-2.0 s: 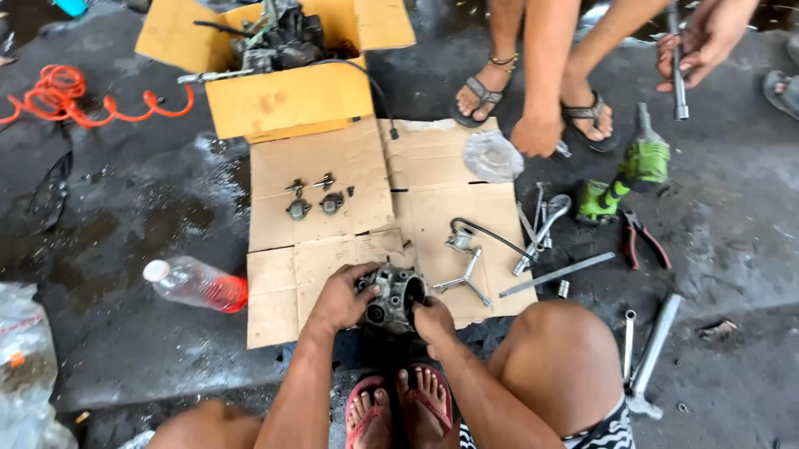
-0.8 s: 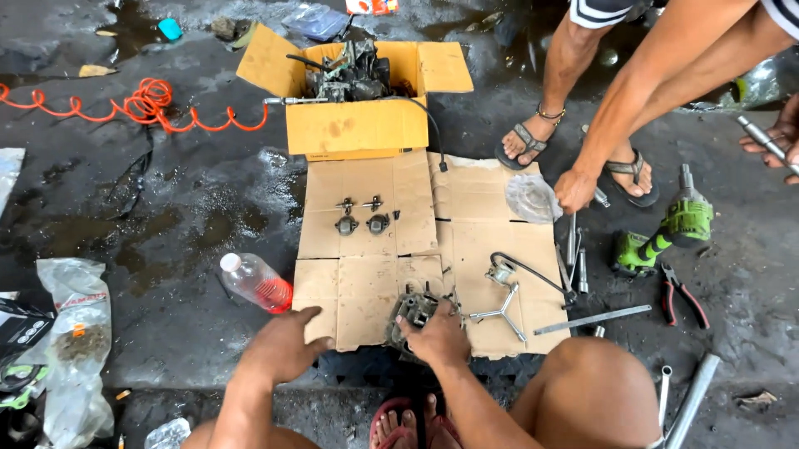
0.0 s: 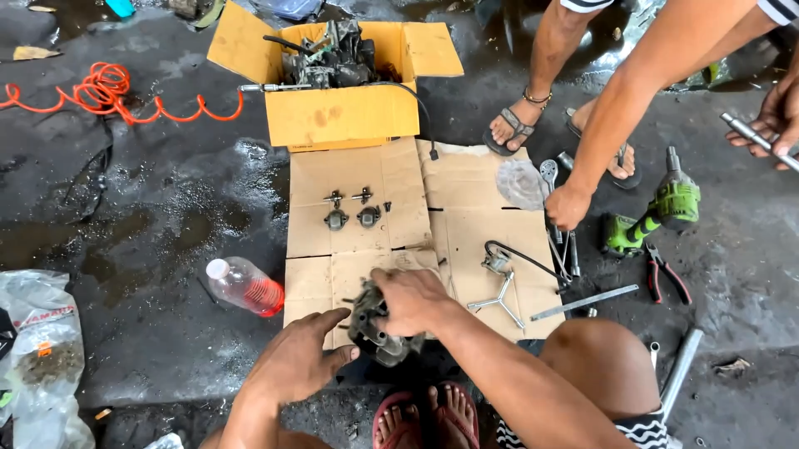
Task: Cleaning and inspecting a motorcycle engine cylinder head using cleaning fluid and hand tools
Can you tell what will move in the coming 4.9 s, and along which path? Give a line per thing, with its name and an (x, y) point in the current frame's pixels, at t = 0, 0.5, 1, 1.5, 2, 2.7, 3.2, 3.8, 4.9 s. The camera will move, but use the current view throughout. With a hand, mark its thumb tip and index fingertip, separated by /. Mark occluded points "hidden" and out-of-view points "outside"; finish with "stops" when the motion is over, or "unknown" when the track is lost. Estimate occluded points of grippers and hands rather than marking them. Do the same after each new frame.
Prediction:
grey metal cylinder head: (381, 324) (373, 303) stops
metal intake pipe with black hose: (497, 261) (497, 261) (497, 261) (497, 261) (490, 258) (484, 262) (458, 245) (504, 253) (502, 255)
left hand: (358, 351)/(351, 309) (357, 345)/(348, 306) (367, 343)/(361, 306) (372, 327)/(368, 294) (385, 339)/(376, 299) (378, 332)/(373, 294) (381, 333)/(374, 296) (390, 336)/(378, 298) (374, 313)/(359, 293)
right hand: (378, 327)/(375, 278) (388, 297)/(370, 256) (451, 273)/(443, 262) (439, 241)/(439, 237) (494, 284)/(481, 264) (497, 262)/(491, 262) (467, 245)/(456, 241) (504, 248)/(500, 236) outside

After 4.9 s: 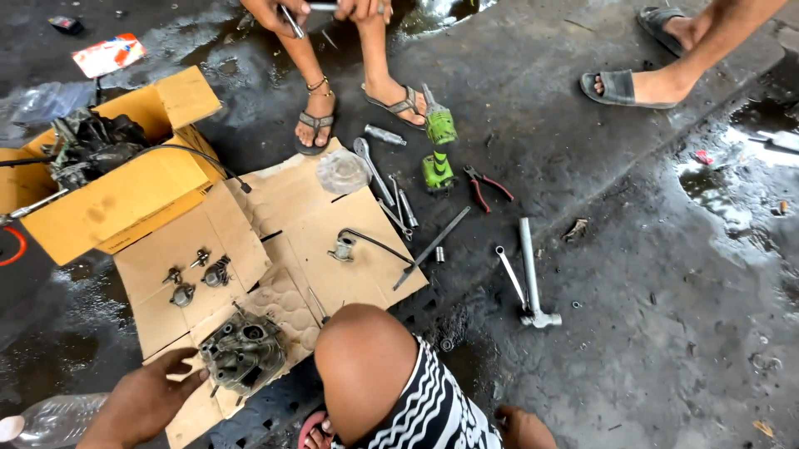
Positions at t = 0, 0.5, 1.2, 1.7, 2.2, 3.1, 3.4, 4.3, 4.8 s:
thick double-ended socket wrench: (408, 210) (408, 210) (408, 210) (415, 202) (318, 261) (348, 308) stops
left hand: (208, 372)/(196, 358) (136, 447)/(125, 445) outside outside (170, 394)/(163, 376) (131, 442)/(126, 439) outside outside outside
right hand: (495, 419)/(493, 413) (433, 284)/(440, 283) (416, 227)/(429, 221) (428, 206)/(437, 210) (333, 241)/(337, 237) (381, 265)/(376, 258) (409, 206)/(413, 205) (404, 191)/(410, 176) (408, 193)/(414, 191)

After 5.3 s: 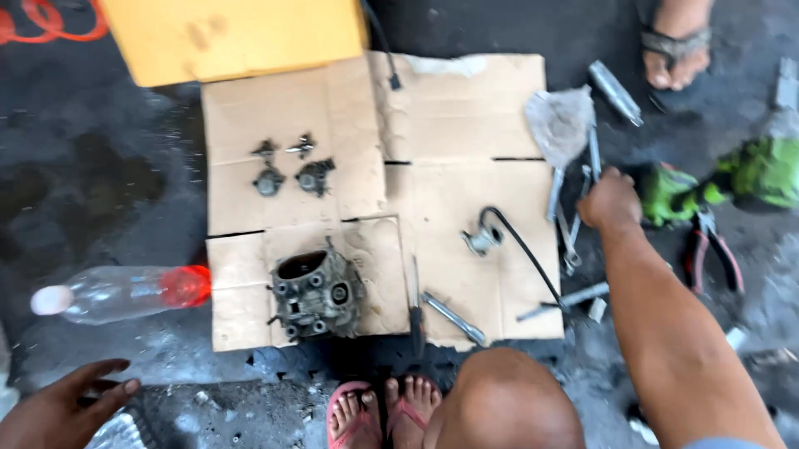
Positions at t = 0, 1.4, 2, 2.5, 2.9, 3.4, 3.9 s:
long thin socket wrench: (594, 152) (310, 297) (339, 251) (348, 255) (374, 266) (375, 276) hidden
steel ball-peen hammer: hidden (719, 409) (680, 382) (763, 384) (563, 379) (469, 399) (421, 403)
left hand: (136, 377)/(127, 363) (336, 301)/(339, 284) (346, 264)/(334, 266) (352, 271)/(340, 268) (373, 278)/(359, 272) (372, 286)/(360, 290) (362, 285)/(362, 285)
right hand: (583, 200)/(608, 182) (672, 345)/(677, 337) (638, 389)/(644, 389) (729, 445)/(719, 418) (564, 428)/(559, 398) (484, 392)/(477, 363) (433, 406)/(437, 351)

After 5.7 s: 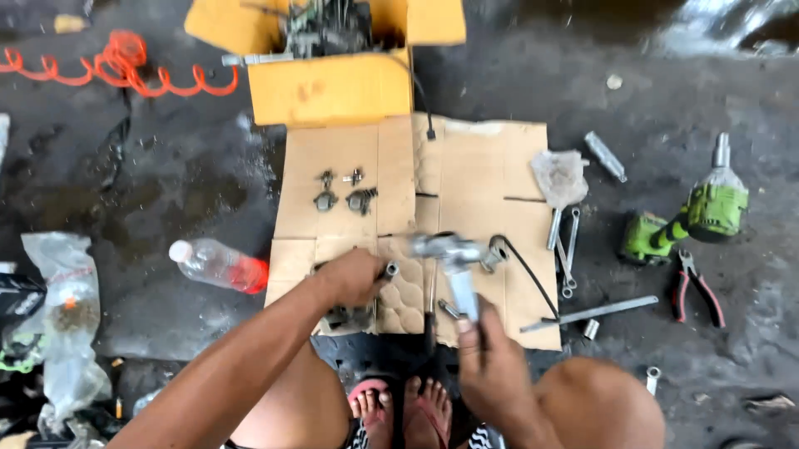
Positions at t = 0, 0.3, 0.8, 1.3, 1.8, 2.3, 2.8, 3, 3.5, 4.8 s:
grey metal cylinder head: (348, 312) (348, 312) (348, 312) (374, 316) (352, 300) (375, 287) (377, 285) (378, 287) (381, 280) (362, 273)
thick double-ended socket wrench: (449, 309) (449, 309) (449, 309) (449, 309) (449, 309) (449, 309) (449, 309) (449, 309) (449, 309) (425, 347)
long thin socket wrench: (390, 271) (381, 254) (382, 278) (397, 305) (443, 277) (456, 283) (445, 310) stops
steel ball-peen hammer: (462, 289) (479, 255) (483, 298) (503, 303) stops
left hand: (390, 265)/(380, 266) (379, 272)/(370, 272) (377, 283)/(394, 272) (380, 314)/(392, 290) (339, 309)/(341, 270) (344, 295)/(376, 253) (358, 308)/(379, 248) (358, 309)/(380, 250) (361, 306)/(383, 250) (391, 348)/(379, 341)
right hand: (464, 306)/(468, 286) (476, 275)/(489, 267) (477, 310)/(473, 279) (409, 310)/(415, 297) (440, 299)/(452, 296) (463, 308)/(468, 303) (510, 298)/(505, 274) (683, 288)/(684, 284) (593, 314)/(609, 323) (427, 363)/(434, 344)

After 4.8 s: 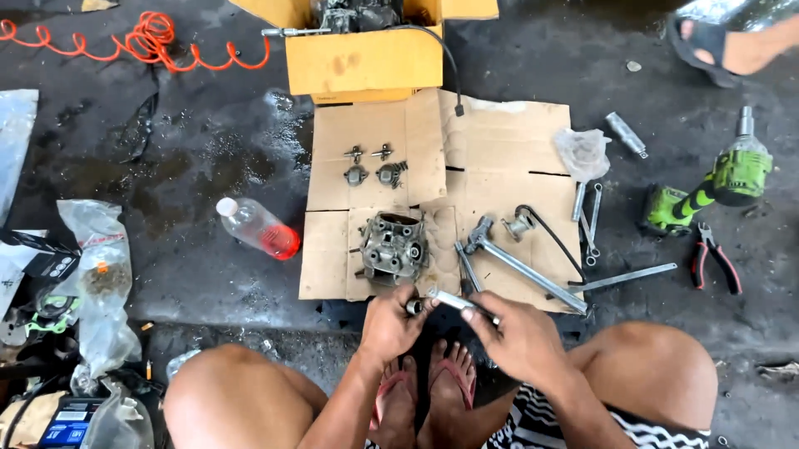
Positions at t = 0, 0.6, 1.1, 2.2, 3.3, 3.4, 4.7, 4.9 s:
thick double-ended socket wrench: (459, 304) (440, 332) hidden (430, 239) (433, 248) (433, 240) (376, 220) (382, 202)
steel ball-peen hammer: (526, 269) (526, 269) (526, 269) (491, 230) (507, 251) (503, 235) (498, 272) (498, 272)
left hand: (428, 304)/(415, 297) (436, 317)/(417, 327) (440, 259)/(445, 240) (431, 249)/(428, 235) (429, 252)/(420, 246) (429, 254)/(421, 243) (384, 219)/(386, 216) (389, 201)/(391, 197)
right hand: (468, 312)/(470, 299) (453, 352)/(460, 346) (446, 250)/(454, 244) (499, 253)/(497, 259) (505, 269)/(509, 276) (504, 258)/(506, 268) (412, 245)/(424, 249) (412, 246)/(424, 249)

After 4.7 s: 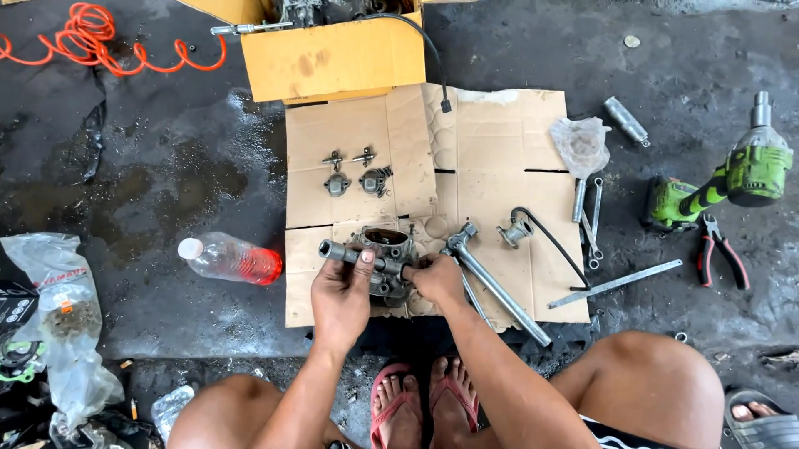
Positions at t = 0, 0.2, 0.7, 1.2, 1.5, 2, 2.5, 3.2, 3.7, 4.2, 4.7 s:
thick double-ended socket wrench: (362, 258) (366, 245) (279, 221) (264, 209) (262, 206) (259, 199) (257, 202) (237, 201) (205, 227) (107, 306) (84, 357)
left hand: (371, 252)/(373, 247) (375, 239)/(377, 232) (276, 218)/(281, 205) (254, 203)/(265, 198) (255, 197)/(266, 194) (253, 193)/(266, 191) (249, 193)/(259, 190) (230, 192)/(239, 187) (197, 216)/(201, 218) (102, 293)/(107, 293) (132, 374)/(126, 378)
right hand: (404, 263)/(417, 264) (405, 263)/(417, 263) (422, 255)/(428, 256) (433, 223)/(437, 217) (435, 220)/(441, 211) (425, 251)/(430, 246) (446, 254)/(434, 240) (444, 238)/(438, 232) (543, 181)/(539, 173) (743, 197)/(731, 170) (679, 222)/(664, 211)

